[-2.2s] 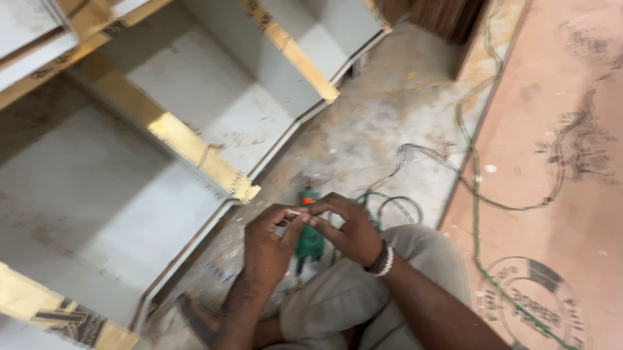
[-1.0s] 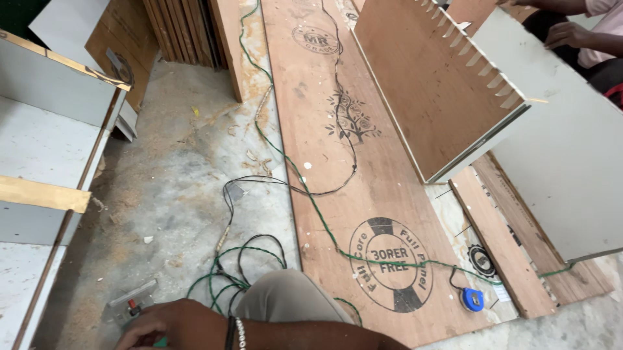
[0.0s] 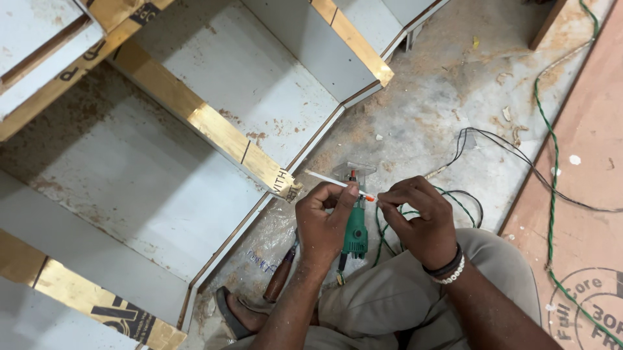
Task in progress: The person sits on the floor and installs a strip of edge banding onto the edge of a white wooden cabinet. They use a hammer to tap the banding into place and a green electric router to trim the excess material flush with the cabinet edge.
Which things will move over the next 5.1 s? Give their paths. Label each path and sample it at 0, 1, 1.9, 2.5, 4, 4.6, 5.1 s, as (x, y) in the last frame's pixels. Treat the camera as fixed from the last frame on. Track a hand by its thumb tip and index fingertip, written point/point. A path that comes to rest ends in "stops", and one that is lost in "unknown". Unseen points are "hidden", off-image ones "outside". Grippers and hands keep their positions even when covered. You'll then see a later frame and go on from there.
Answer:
thin white edge banding strip: (339, 183) (344, 188) (358, 192) (364, 197) (377, 196) (365, 205) (391, 221)
left hand: (355, 187)/(356, 190) (360, 195)/(359, 198) (370, 200)/(367, 200) (375, 202)/(374, 202) (383, 217)/(382, 206) (378, 218)/(380, 215) (387, 227)/(394, 211)
right hand: (383, 206)/(384, 195) (395, 205)/(397, 190) (424, 226)/(422, 221) (394, 220)/(394, 205) (386, 218)/(390, 223) (389, 223)/(391, 230) (391, 217)/(391, 220)

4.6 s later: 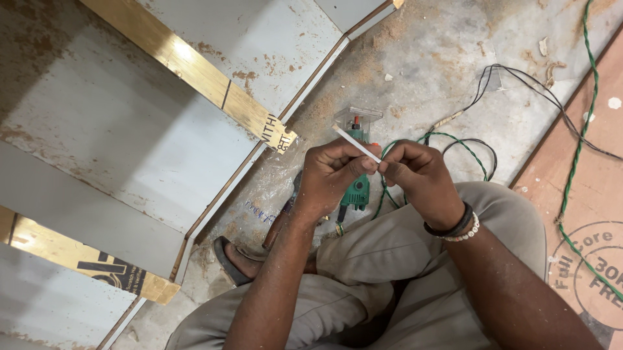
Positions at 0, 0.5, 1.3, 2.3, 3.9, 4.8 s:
thin white edge banding strip: (358, 145) (385, 163) (383, 140) (385, 125) (314, 130) hidden
left hand: (371, 160)/(374, 156) (380, 170)/(389, 152) (380, 159)/(388, 151) (367, 139)/(371, 127) (307, 143)/(309, 138) (304, 142)/(311, 138)
right hand: (383, 165)/(385, 173) (387, 159)/(386, 163) (406, 142)/(401, 148) (381, 138)/(381, 124) (341, 140)/(337, 138) (339, 146)/(339, 144)

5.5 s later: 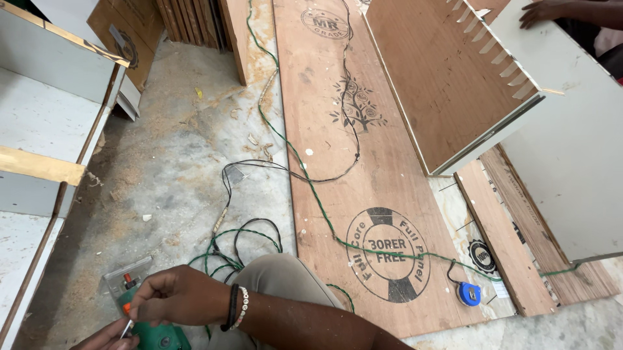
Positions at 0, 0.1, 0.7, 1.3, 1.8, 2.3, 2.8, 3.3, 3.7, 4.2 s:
thin white edge banding strip: (127, 329) (126, 328) (124, 310) (160, 318) (163, 317) (151, 312) (147, 290) (144, 277) hidden hidden
left hand: (131, 332)/(133, 312) (129, 330)/(133, 310) (125, 318)/(131, 303) (151, 332)/(152, 320) (155, 333)/(154, 325) (153, 327)/(155, 316) (147, 294)/(147, 290) (145, 279)/(142, 275) (171, 273)/(169, 269) outside/(118, 346)
right hand: (139, 308)/(140, 317) (138, 308)/(139, 317) (136, 318)/(137, 310) (170, 310)/(170, 310) (173, 308)/(174, 306) (164, 323)/(158, 312) (135, 341)/(127, 339) (285, 187)/(289, 157) (283, 246)/(277, 236) (274, 244)/(263, 243)

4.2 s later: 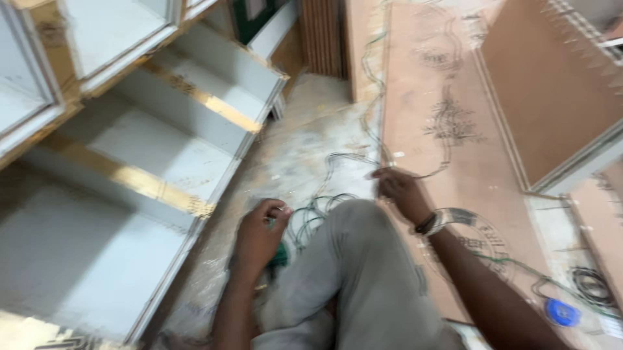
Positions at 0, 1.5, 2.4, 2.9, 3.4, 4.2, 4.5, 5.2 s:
green electric trim router: (276, 248) (289, 244) (311, 177) (314, 175) (311, 177) (312, 179) (311, 194) (314, 224)
left hand: (287, 214)/(283, 210) (296, 249)/(276, 258) (211, 260)/(212, 260) (214, 262)/(211, 264) (223, 248)/(241, 241) (231, 244)/(245, 238) (233, 246)/(253, 244) (303, 230)/(294, 208)
right hand: (384, 180)/(375, 180) (293, 253)/(313, 246) (293, 186)/(289, 186) (292, 180)/(290, 182) (291, 184)/(289, 185) (291, 187)/(290, 187) (290, 205)/(288, 202) (314, 250)/(300, 232)

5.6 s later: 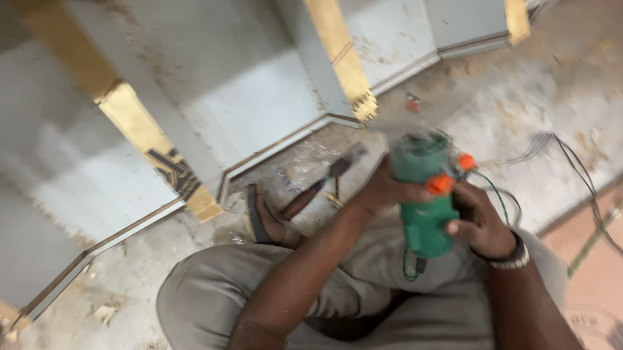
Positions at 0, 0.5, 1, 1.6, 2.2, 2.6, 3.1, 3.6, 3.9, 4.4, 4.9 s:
green electric trim router: (424, 190) (388, 172) (378, 173) (390, 172) (393, 181) (388, 183) (382, 177) (380, 176) stops
left hand: (428, 194)/(444, 151) (366, 167)/(406, 121) (357, 166)/(398, 126) (388, 175)/(405, 126) (409, 179)/(395, 156) (386, 166)/(375, 153) (385, 166)/(368, 148) (387, 166)/(370, 145) stops
right hand: (446, 224)/(428, 181) (443, 248)/(420, 171) (424, 249)/(408, 185) (438, 245)/(422, 168) (395, 219)/(409, 169) (389, 214)/(398, 166) (388, 215)/(400, 166) (388, 214)/(396, 172) (384, 213)/(390, 173) stops

